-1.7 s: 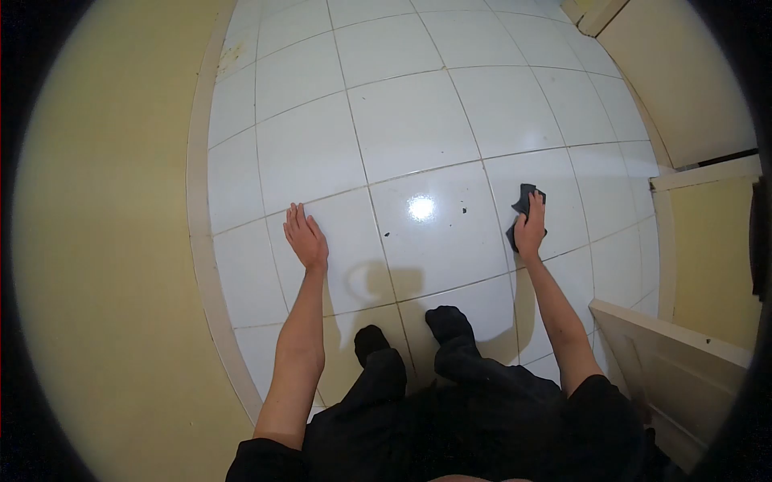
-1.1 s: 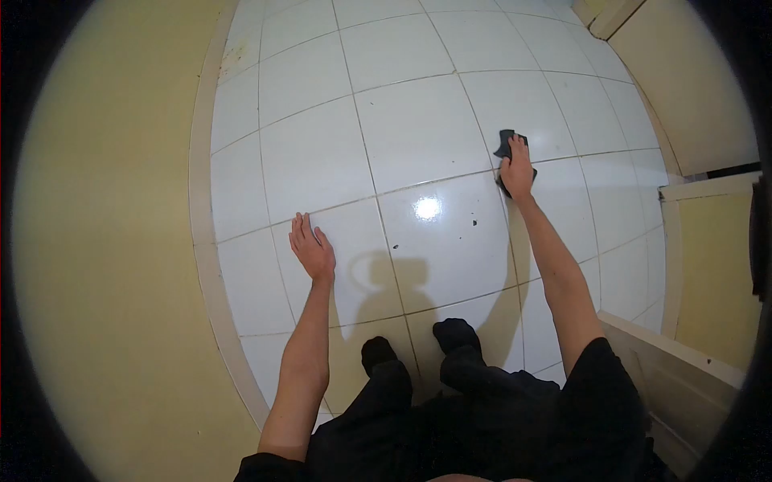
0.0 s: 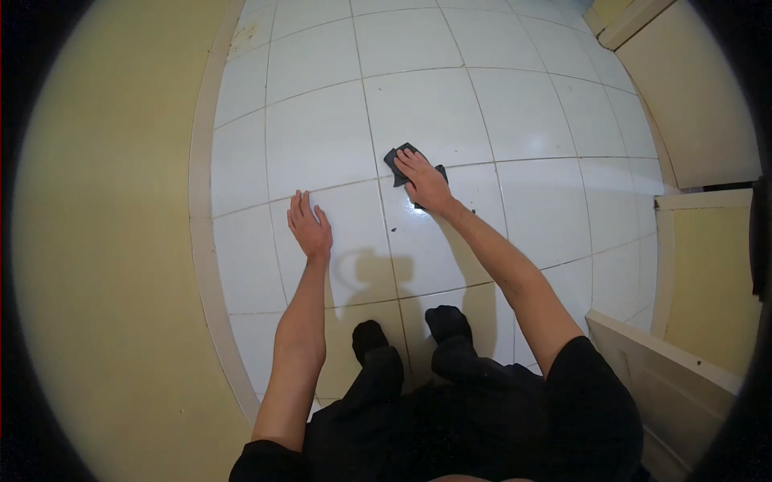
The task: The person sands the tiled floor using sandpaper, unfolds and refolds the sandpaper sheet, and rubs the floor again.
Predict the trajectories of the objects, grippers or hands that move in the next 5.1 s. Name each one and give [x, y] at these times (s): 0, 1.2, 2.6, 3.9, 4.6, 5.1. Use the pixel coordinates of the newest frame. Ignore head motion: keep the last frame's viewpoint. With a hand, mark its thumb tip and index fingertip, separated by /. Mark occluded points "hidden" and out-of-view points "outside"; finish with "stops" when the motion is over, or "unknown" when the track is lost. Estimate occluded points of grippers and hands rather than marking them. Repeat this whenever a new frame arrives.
dark sandpaper sheet: [414, 175] [553, 231] [460, 99] [515, 228] [494, 121] [419, 174]
right hand: [408, 183]/[397, 159] [556, 230]/[561, 211] [450, 94]/[453, 77] [521, 228]/[515, 203] [487, 110]/[489, 100] [410, 179]/[401, 170]

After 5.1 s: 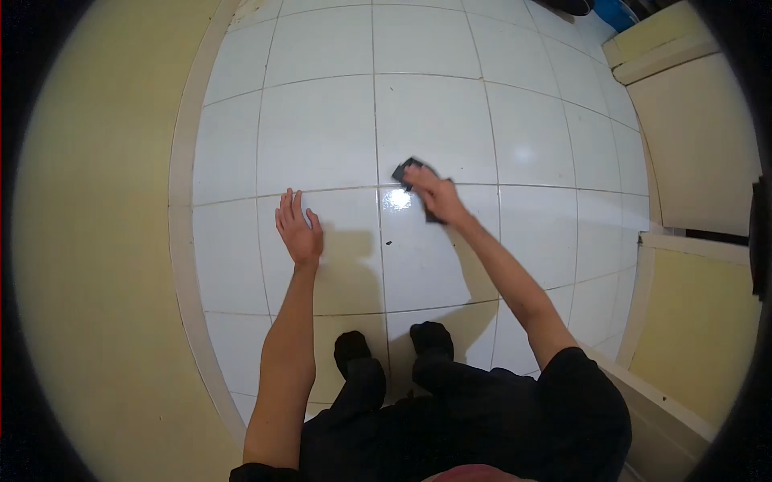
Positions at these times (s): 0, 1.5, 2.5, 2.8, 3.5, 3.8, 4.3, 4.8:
dark sandpaper sheet: [422, 189] [506, 183] [402, 248] [421, 269] [547, 292] [564, 258] [521, 171] [427, 190]
right hand: [412, 193]/[405, 182] [501, 173]/[504, 159] [392, 254]/[382, 239] [414, 278]/[403, 262] [554, 287]/[563, 280] [571, 248]/[577, 244] [521, 159]/[526, 150] [416, 185]/[415, 169]

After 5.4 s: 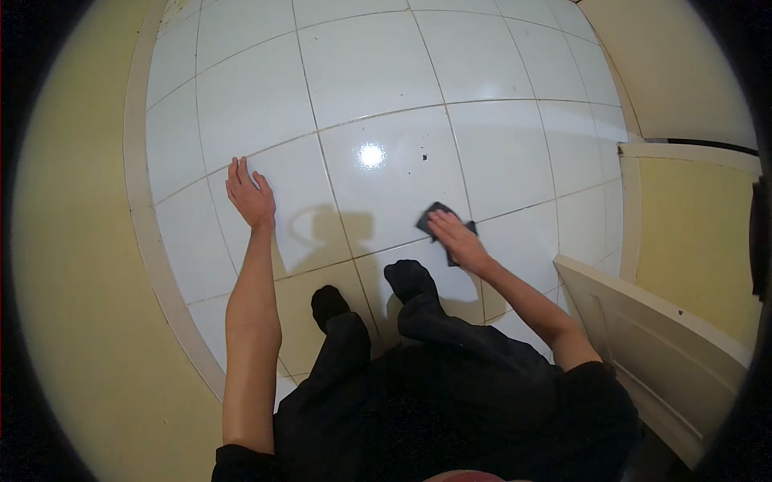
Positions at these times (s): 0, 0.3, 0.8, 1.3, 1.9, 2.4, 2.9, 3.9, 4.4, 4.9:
dark sandpaper sheet: [445, 231] [518, 222] [527, 165] [462, 139] [503, 222] [474, 168] [515, 218] [477, 225] [521, 196] [523, 200]
right hand: [450, 242]/[431, 222] [522, 216]/[527, 201] [529, 158]/[537, 149] [458, 130]/[464, 116] [510, 216]/[521, 206] [474, 162]/[481, 147] [523, 211]/[532, 203] [479, 222]/[480, 209] [524, 184]/[529, 179] [527, 182]/[531, 180]

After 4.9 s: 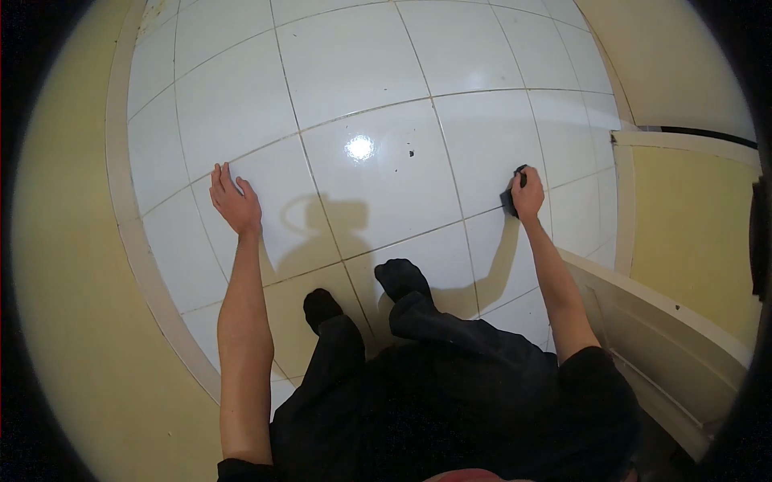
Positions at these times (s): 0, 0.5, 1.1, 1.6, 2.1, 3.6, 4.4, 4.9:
right hand: [518, 174]/[522, 172] [519, 175]/[523, 172] [518, 177]/[520, 172] [522, 172]/[524, 166] [518, 176]/[519, 171] [516, 177]/[521, 175] [520, 183]/[524, 180] [527, 188]/[533, 184]

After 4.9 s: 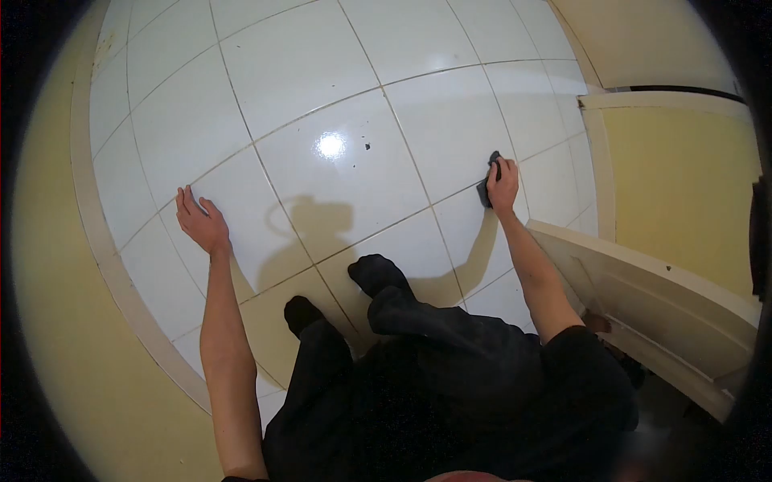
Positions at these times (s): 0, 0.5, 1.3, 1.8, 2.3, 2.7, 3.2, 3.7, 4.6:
dark sandpaper sheet: [491, 180] [477, 171] [479, 196] [478, 162] [500, 169] [490, 203] [488, 145] [470, 198] [440, 177]
right hand: [494, 165]/[499, 159] [475, 159]/[477, 150] [485, 184]/[490, 178] [480, 148]/[486, 142] [506, 152]/[512, 152] [492, 198]/[499, 187] [491, 133]/[498, 123] [478, 194]/[480, 178] [446, 160]/[444, 145]

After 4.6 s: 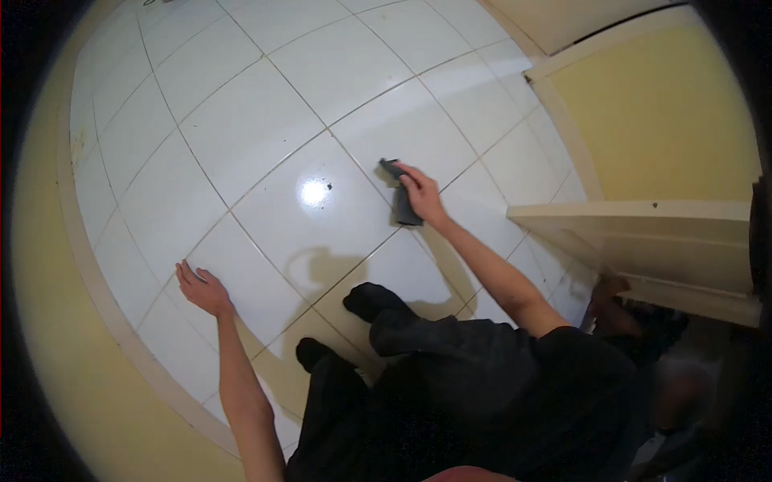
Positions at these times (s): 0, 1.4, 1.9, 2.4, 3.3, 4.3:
dark sandpaper sheet: [402, 195] [460, 214] [434, 130] [427, 129] [417, 157] [394, 147]
right hand: [403, 177]/[397, 164] [461, 204]/[464, 187] [429, 123]/[425, 108] [422, 129]/[418, 113] [413, 153]/[401, 136] [388, 140]/[378, 125]

